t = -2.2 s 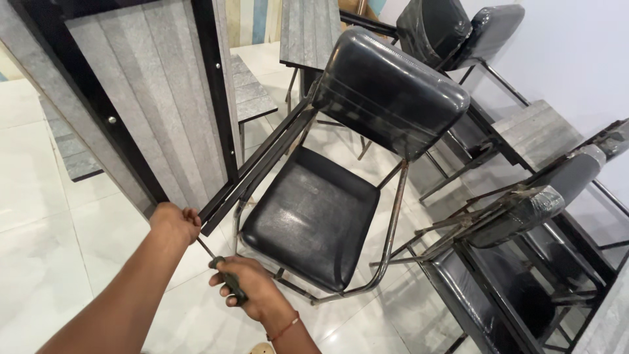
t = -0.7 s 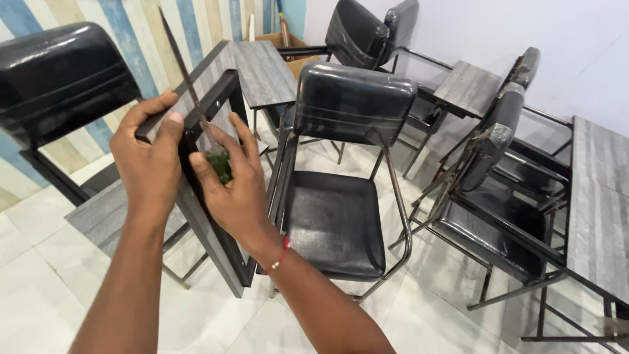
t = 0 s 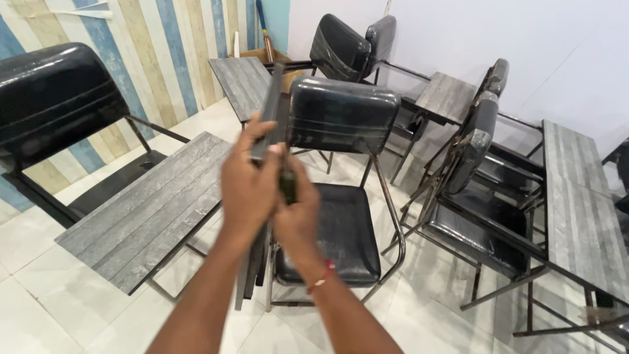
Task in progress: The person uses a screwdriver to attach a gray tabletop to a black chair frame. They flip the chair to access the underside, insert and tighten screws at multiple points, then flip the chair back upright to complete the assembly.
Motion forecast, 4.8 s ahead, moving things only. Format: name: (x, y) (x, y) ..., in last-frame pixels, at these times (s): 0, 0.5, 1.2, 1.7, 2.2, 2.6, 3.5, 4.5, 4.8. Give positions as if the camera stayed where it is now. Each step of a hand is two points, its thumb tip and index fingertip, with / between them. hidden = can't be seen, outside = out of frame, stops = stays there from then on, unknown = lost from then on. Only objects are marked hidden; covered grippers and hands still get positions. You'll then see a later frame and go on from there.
green-handled screwdriver: (284, 157) (409, 186) (466, 212) (451, 243) (440, 266) (439, 268) (391, 248) (388, 250) (393, 233)
gray wood-grain tabletop: (258, 197) (326, 190) (385, 225) (378, 244) (352, 260) (338, 262) (345, 262) (343, 256) (350, 259)
left hand: (275, 150)/(270, 126) (395, 194)/(390, 163) (456, 261)/(462, 223) (460, 298)/(460, 255) (386, 264)/(376, 241) (371, 270)/(357, 258) (354, 245)/(353, 225) (367, 241)/(363, 220) (365, 240)/(362, 219)
right hand: (267, 180)/(278, 153) (391, 210)/(392, 184) (458, 229)/(454, 230) (459, 251)/(436, 257) (435, 271)/(441, 291) (432, 273)/(437, 292) (398, 262)/(405, 257) (394, 263)/(403, 258) (405, 253)/(404, 245)

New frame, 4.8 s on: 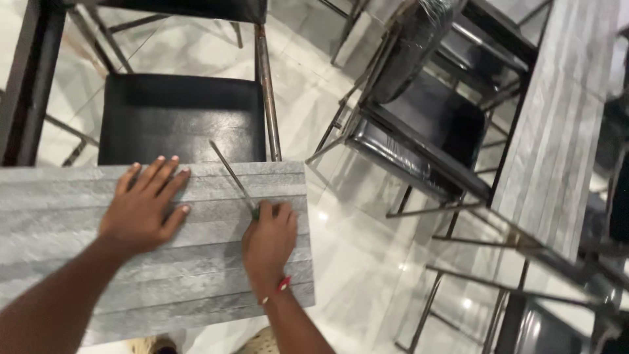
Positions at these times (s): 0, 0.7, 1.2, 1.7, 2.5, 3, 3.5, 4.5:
green-handled screwdriver: (243, 190) (244, 181) (263, 191) (328, 151) (278, 132) (295, 122) (289, 175) (294, 202)
gray wood-grain tabletop: (138, 251) (149, 243) (174, 230) (235, 221) (201, 187) (216, 202) (213, 214) (201, 197)
left hand: (187, 206)/(186, 167) (192, 199)/(188, 163) (265, 172)/(233, 153) (331, 158)/(286, 145) (289, 166)/(259, 145) (295, 167)/(264, 142) (301, 163)/(275, 143) (282, 171)/(267, 171)
right hand: (257, 223)/(260, 208) (270, 196)/(270, 179) (289, 198)/(284, 179) (332, 166)/(327, 165) (281, 153)/(284, 162) (292, 144)/(294, 154) (293, 184)/(291, 193) (291, 192)/(294, 211)

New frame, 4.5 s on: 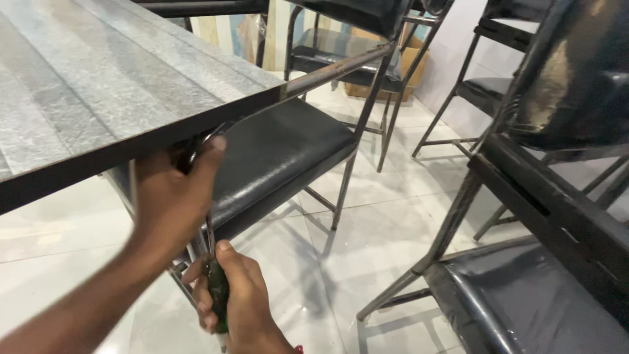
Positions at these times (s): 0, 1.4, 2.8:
green-handled screwdriver: (213, 265) (197, 237) (210, 216)
left hand: (221, 141)/(205, 132) (174, 128)/(174, 127) (175, 126)/(175, 117)
right hand: (226, 242)/(193, 282) (216, 239)/(176, 264) (191, 240)/(205, 230)

